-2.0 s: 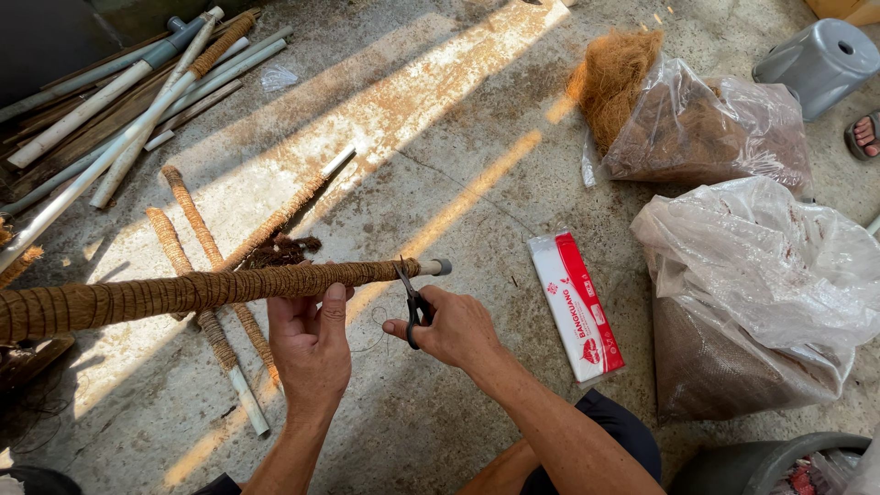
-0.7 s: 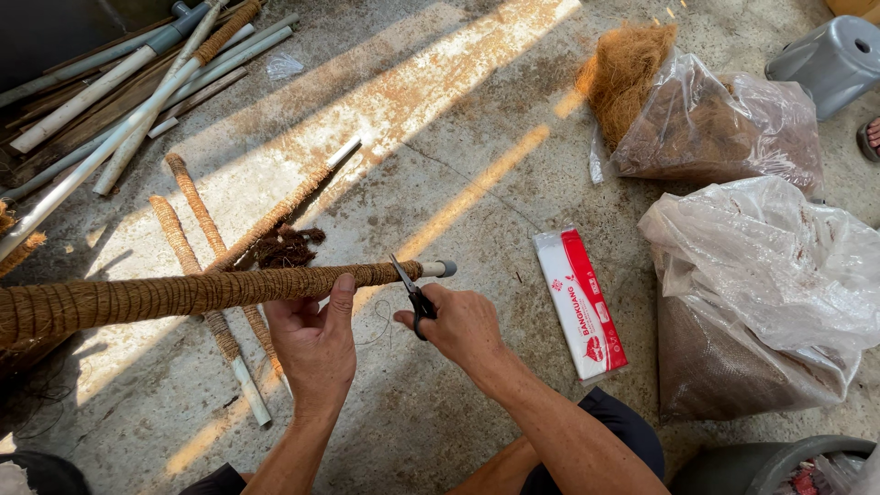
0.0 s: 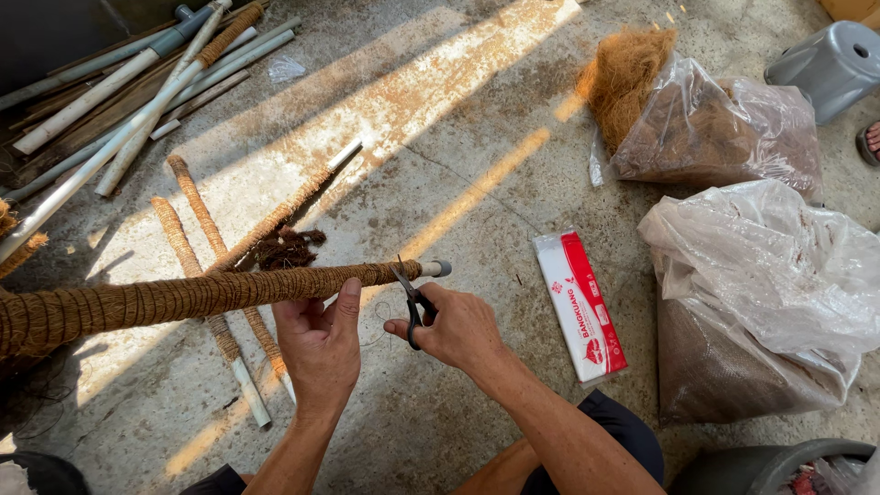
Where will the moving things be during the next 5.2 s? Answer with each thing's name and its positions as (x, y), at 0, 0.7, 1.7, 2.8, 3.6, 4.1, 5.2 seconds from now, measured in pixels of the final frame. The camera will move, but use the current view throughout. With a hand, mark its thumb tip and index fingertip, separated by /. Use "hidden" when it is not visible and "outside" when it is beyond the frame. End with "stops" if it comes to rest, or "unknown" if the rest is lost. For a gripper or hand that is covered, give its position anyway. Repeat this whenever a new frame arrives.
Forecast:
coir-wrapped pole: (254, 289) (240, 282) (238, 263) (245, 242) (247, 242) (248, 224) (249, 222)
left hand: (352, 290)/(324, 274) (355, 291)/(332, 273) (366, 295)/(346, 261) (371, 298)/(354, 259) (373, 295)/(356, 261) (370, 295)/(353, 269) (372, 297)/(345, 252)
right hand: (391, 330)/(427, 326) (387, 332)/(425, 332) (382, 339)/(419, 336) (385, 339)/(416, 339) (381, 347)/(419, 345) stops

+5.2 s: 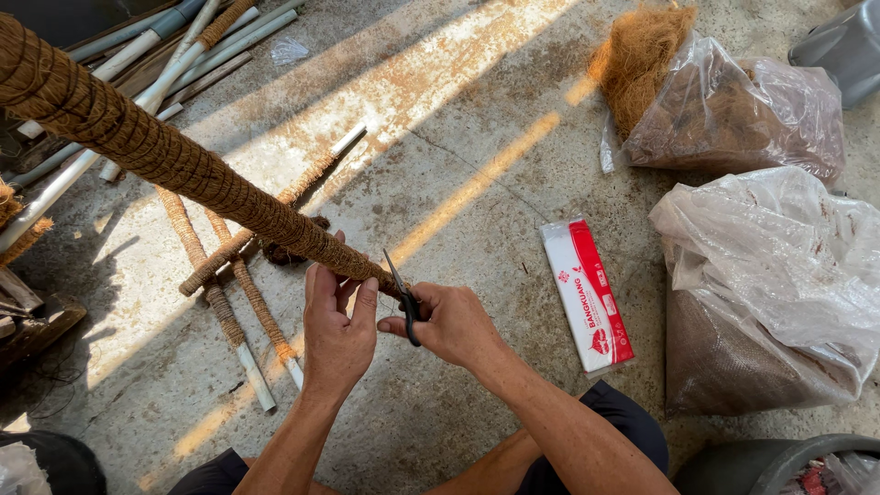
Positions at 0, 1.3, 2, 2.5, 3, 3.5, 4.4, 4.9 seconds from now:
coir-wrapped pole: (247, 205) (259, 181) (264, 171) (286, 172) (277, 165) (276, 163) (284, 167) (288, 165)
left hand: (372, 283)/(345, 237) (380, 286)/(369, 251) (379, 286)/(369, 254) (383, 288)/(381, 263) stops

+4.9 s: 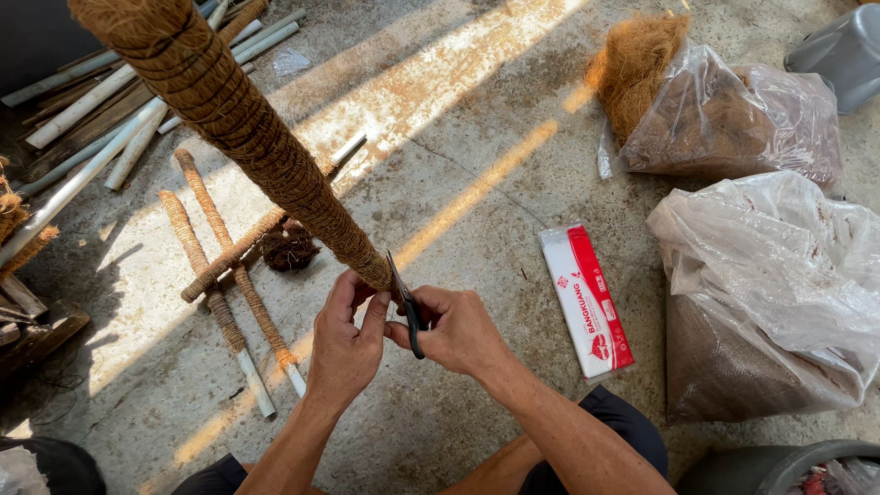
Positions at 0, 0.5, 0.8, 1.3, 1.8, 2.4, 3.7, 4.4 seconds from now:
coir-wrapped pole: (289, 176) (284, 177) (272, 178) (265, 181) (263, 183) (270, 182) (255, 220) (252, 231)
black-handled scissors: (408, 302) (409, 304) (409, 304) (400, 314) (400, 314) (405, 310) (402, 321) (406, 314)
left hand: (385, 297)/(385, 274) (384, 296)/(385, 277) (382, 294)/(376, 270) (385, 295)/(376, 272) (383, 296)/(373, 272) (389, 300)/(380, 279) (395, 300)/(383, 292) (393, 300)/(380, 293)
right hand: (389, 333)/(405, 327) (388, 333)/(411, 330) (386, 336)/(410, 336) (381, 346)/(406, 347) (380, 349)/(404, 348) (384, 341)/(402, 342) (388, 352)/(404, 343) (391, 338)/(410, 340)

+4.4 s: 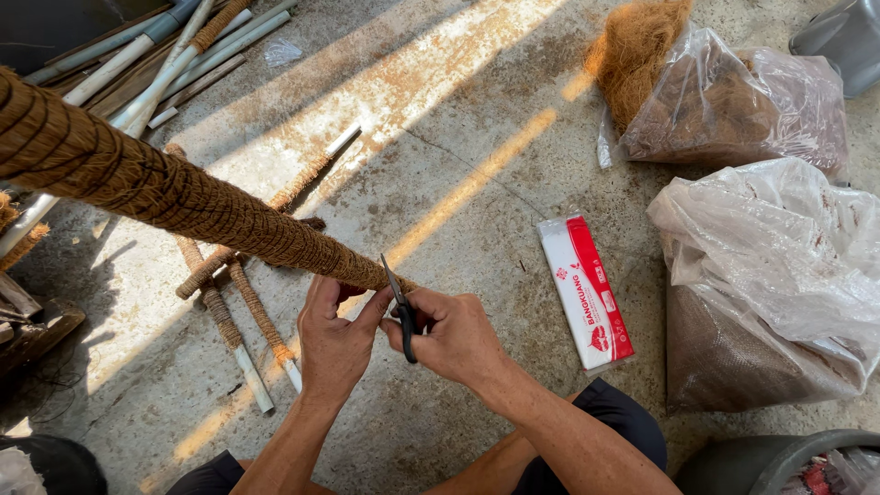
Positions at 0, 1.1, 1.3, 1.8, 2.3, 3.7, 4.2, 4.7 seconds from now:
coir-wrapped pole: (245, 224) (236, 243) (231, 245) (238, 226) stops
left hand: (390, 293)/(377, 285) (380, 283)/(356, 262) (375, 280)/(347, 254) (379, 285)/(369, 263) (386, 292)/(380, 279) (384, 291)/(380, 284) (383, 287)/(372, 279) (380, 288)/(369, 281)
right hand: (388, 331)/(407, 333) (382, 345)/(406, 335) (380, 348)/(404, 334) (380, 349)/(406, 340) (387, 334)/(402, 334) (387, 329)/(405, 327) (383, 340)/(399, 330) (382, 326)/(400, 330)

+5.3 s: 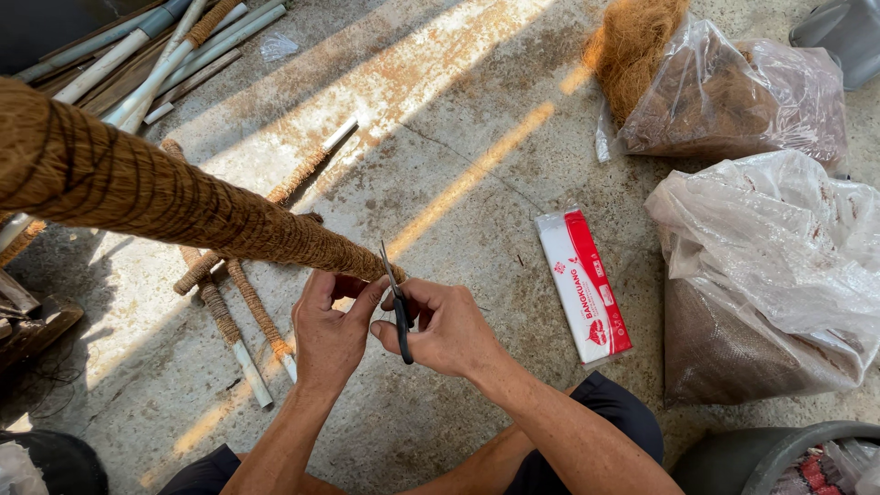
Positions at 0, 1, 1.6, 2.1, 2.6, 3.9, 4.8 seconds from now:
coir-wrapped pole: (236, 223) (236, 215) (232, 250) (236, 250) (244, 233) (275, 231) (295, 216)
black-handled scissors: (399, 300) (396, 303) (379, 322) (388, 304) (387, 307) (390, 293) (395, 288)
left hand: (383, 285)/(369, 280) (382, 280)/(358, 264) (388, 280)/(356, 275) (390, 287)/(375, 277) (388, 284)/(369, 271) (394, 291)/(375, 249) (394, 284)/(383, 247)
right hand: (381, 331)/(397, 328) (372, 336)/(400, 335) (358, 361)/(385, 354) (372, 337)/(403, 345) (362, 350)/(395, 341) (368, 334)/(382, 318) (369, 332)/(385, 316)

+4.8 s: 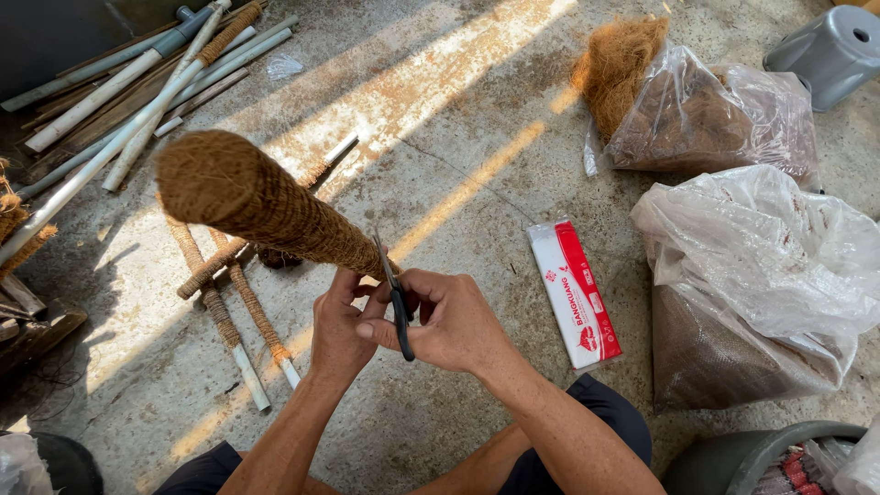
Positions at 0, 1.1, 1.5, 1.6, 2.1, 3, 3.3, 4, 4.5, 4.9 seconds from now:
coir-wrapped pole: (300, 223) (294, 218) (288, 210) (291, 211) (288, 204) (343, 202) (354, 182) (265, 254) (279, 272) (268, 272)
black-handled scissors: (395, 290) (395, 292) (389, 301) (385, 298) (389, 293) (385, 285) (401, 264) (377, 307) stops
left hand: (393, 289)/(383, 253) (394, 288)/(381, 251) (392, 281)/(376, 258) (392, 282)/(375, 259) (391, 279)/(378, 266) (380, 282)/(365, 267) (363, 306)/(338, 235) (324, 287)/(312, 252) (338, 295)/(333, 268) (338, 293)/(332, 266)
right hand: (370, 332)/(385, 318) (367, 327)/(385, 313) (359, 341)/(377, 324) (359, 335)/(376, 323) (363, 327)/(380, 323) (355, 301)/(376, 255) (364, 282)/(379, 246) (338, 351)/(376, 311) (348, 339)/(381, 332) (347, 340)/(381, 335)

